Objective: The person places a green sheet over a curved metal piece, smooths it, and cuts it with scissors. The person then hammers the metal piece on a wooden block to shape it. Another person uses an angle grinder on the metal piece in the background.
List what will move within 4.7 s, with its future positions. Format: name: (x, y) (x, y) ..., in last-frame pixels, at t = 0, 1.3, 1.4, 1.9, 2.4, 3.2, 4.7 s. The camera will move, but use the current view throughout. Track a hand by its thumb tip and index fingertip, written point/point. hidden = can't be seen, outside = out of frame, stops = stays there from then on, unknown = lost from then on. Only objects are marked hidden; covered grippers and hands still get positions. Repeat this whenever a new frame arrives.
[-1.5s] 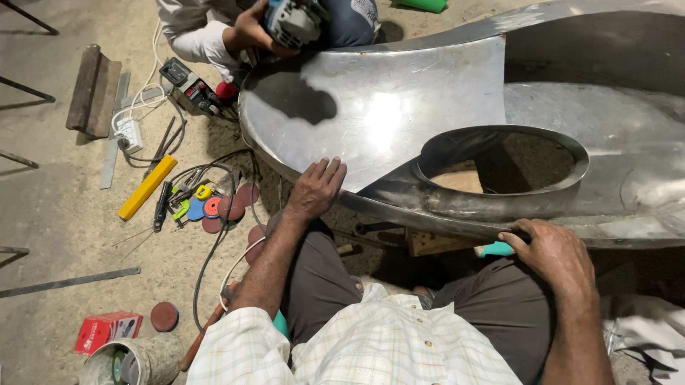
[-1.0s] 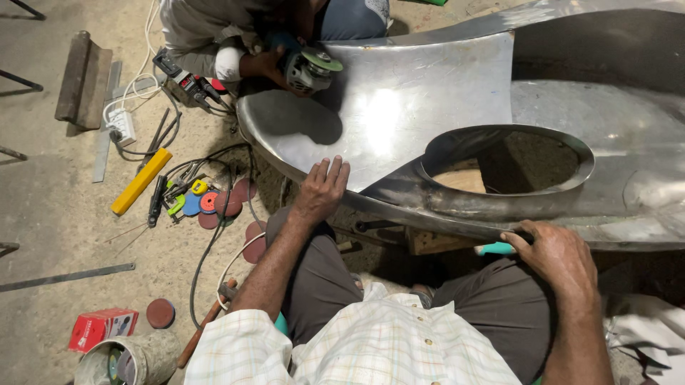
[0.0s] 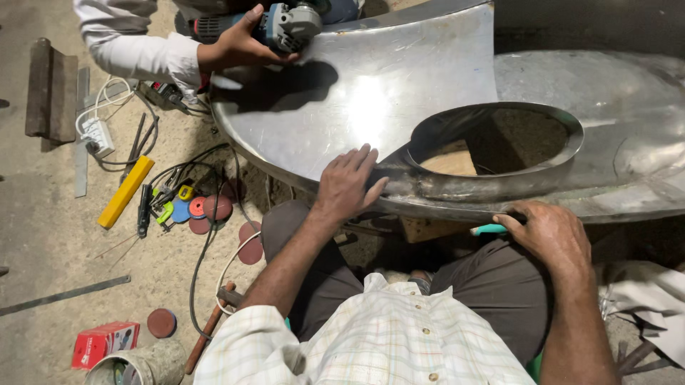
left hand: (383, 180)/(368, 149) (363, 149)/(362, 133) (365, 150)/(362, 132) (363, 155)/(362, 135) stops
right hand: (496, 219)/(509, 209) (495, 222)/(508, 211) (495, 221)/(508, 210) (493, 102)/(502, 95) (487, 94)/(487, 96) (484, 105)/(485, 103) (479, 109)/(486, 104)

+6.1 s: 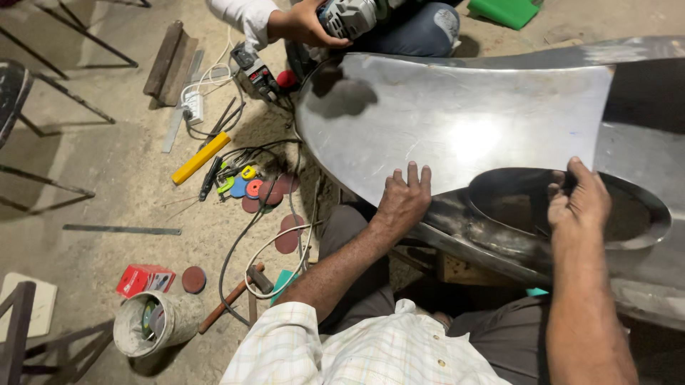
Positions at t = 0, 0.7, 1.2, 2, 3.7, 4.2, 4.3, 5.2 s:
curved sheet metal panel: (449, 123) (420, 73) (213, 88) (159, 200) (253, 230) (255, 228) (259, 228) (263, 206)
large metal shell with oval hole: (599, 182) (599, 182) (599, 182) (540, 176) hidden hidden hidden (533, 185)
left hand: (415, 182)/(420, 165) (332, 166)/(344, 144) (196, 136)/(197, 134) (108, 230)/(113, 244) (230, 263)/(228, 271) (238, 260)/(234, 272) (241, 258)/(233, 267) (248, 257)/(239, 267)
right hand: (575, 159)/(576, 162) (573, 89)/(571, 97) (282, 120)/(253, 61) (463, 253)/(478, 205) unknown

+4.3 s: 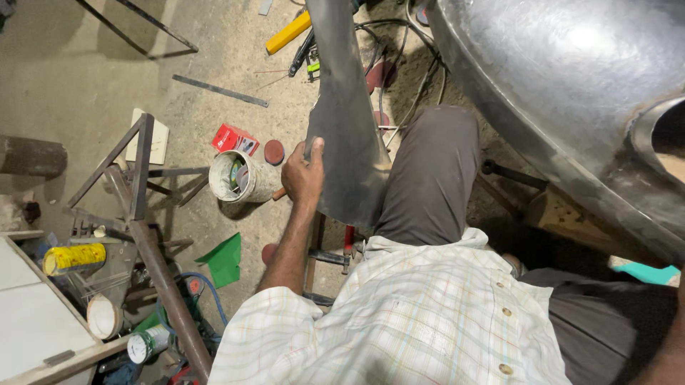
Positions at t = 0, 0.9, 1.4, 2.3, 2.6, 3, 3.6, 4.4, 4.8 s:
curved sheet metal panel: (345, 112) (354, 88) (353, 107) (351, 99) (354, 104) (362, 104) (357, 82) (373, 94) (350, 101)
wooden block with metal rod: (578, 219) (578, 219) (578, 219) (578, 219) (578, 219) (578, 219) (578, 219) (633, 196) (626, 199)
left hand: (321, 140)/(311, 147) (327, 141)/(316, 149) (327, 149)/(318, 156) (327, 137)/(322, 136) (331, 130)/(321, 138) (335, 131)/(324, 140) (331, 132)/(315, 146) (335, 137)/(324, 141) (322, 140)/(311, 149)

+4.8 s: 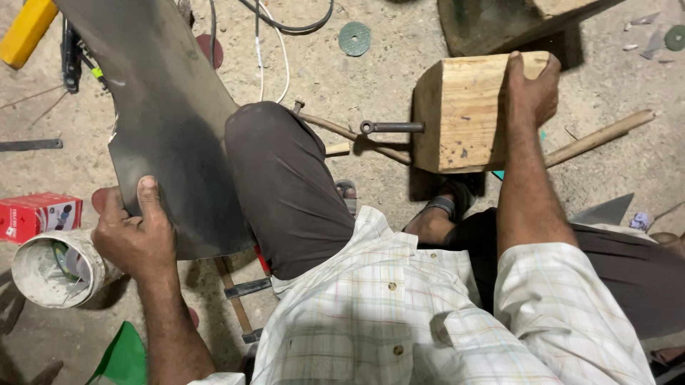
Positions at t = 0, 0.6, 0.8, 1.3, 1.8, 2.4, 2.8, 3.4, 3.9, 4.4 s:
curved sheet metal panel: (161, 112) (132, 115) (137, 110) (134, 94) (181, 99) (220, 107) (219, 125) (227, 98) (209, 68) (245, 79)
wooden block with metal rod: (476, 112) (436, 92) (438, 85) (409, 101) (419, 108) stops
left hand: (149, 182)/(140, 197) (127, 197)/(126, 210) (129, 193)/(129, 211) (136, 193)/(126, 205) (165, 146)/(148, 159) (198, 121)/(181, 126) (195, 136)/(177, 138) (202, 159)/(190, 171) (221, 103)/(207, 113) (196, 106)/(163, 101)
right hand: (512, 52)/(544, 50) (405, 43)/(434, 3) (403, 33)/outside (347, 101)/(346, 60) outside (677, 169)/outside (622, 80)/(642, 35) (633, 182)/(657, 150) (518, 275)/(523, 258) (506, 116)/(515, 91)

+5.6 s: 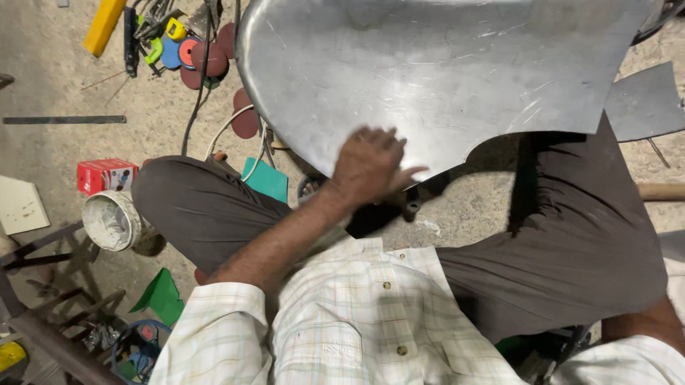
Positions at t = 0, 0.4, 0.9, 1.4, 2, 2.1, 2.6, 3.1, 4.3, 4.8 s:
curved sheet metal panel: (428, 75) (418, 82) (401, 71) (363, 51) (377, 48) (373, 52) (336, 68) (335, 71) (318, 55) (336, 62)
hammer with wooden handle: (661, 192) (676, 265) outside (438, 187) (438, 183) (438, 182) (469, 172) (589, 214) (445, 142) (431, 139)
left hand: (413, 167)/(390, 146) (272, 65)/(233, 65) (264, 66)/(281, 75) (259, 84)/(271, 94) outside outside/(253, 7) (217, 19)/(207, 48) (220, 27)/(210, 52) (173, 1)/(194, 41) outside/(211, 44)
right hand: (523, 69)/(551, 47) (579, 247)/(606, 245) (672, 320)/outside (431, 200)/(437, 184) (432, 230)/(434, 223) (430, 230)/(435, 225) (460, 221)/(479, 216) (474, 193)/(485, 189) (444, 189)/(466, 188) (443, 189)/(463, 185)

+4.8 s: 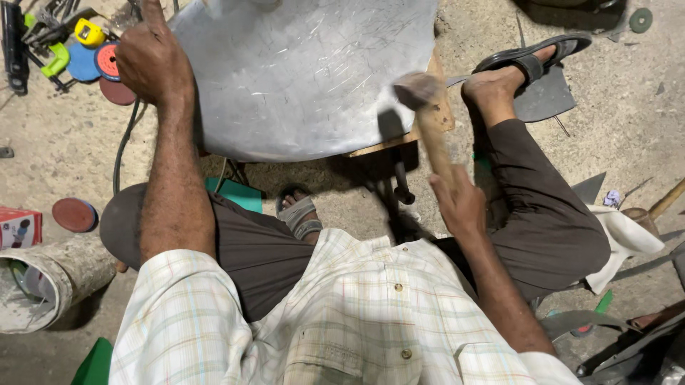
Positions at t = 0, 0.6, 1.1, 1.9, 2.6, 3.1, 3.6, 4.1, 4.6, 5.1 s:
curved sheet metal panel: (310, 64) (339, 78) (347, 75) (328, 63) (305, 72) (304, 89) (331, 101) (343, 87) (344, 87) (362, 60)
hammer with wooden handle: (430, 128) (467, 114) (438, 120) (493, 143) (484, 118) (471, 117) (453, 128) (594, 131) (569, 103) (510, 88)
left hand: outside/(162, 46) (202, 2)/(204, 57) outside/(217, 54) outside/(189, 44) outside/(160, 43) (148, 31)/(166, 88) (200, 53)/(206, 102) (237, 33)/(205, 54) (220, 27)/(202, 59) (220, 16)/(229, 75)
right hand: (440, 174)/(448, 170) (473, 165)/(464, 167) (450, 182)/(452, 178) (463, 172)/(468, 165) (475, 179)/(470, 175) (471, 174)/(466, 170) (451, 176)/(463, 179) (573, 181)/(533, 161) (548, 178)/(520, 165) (487, 162)/(474, 161)

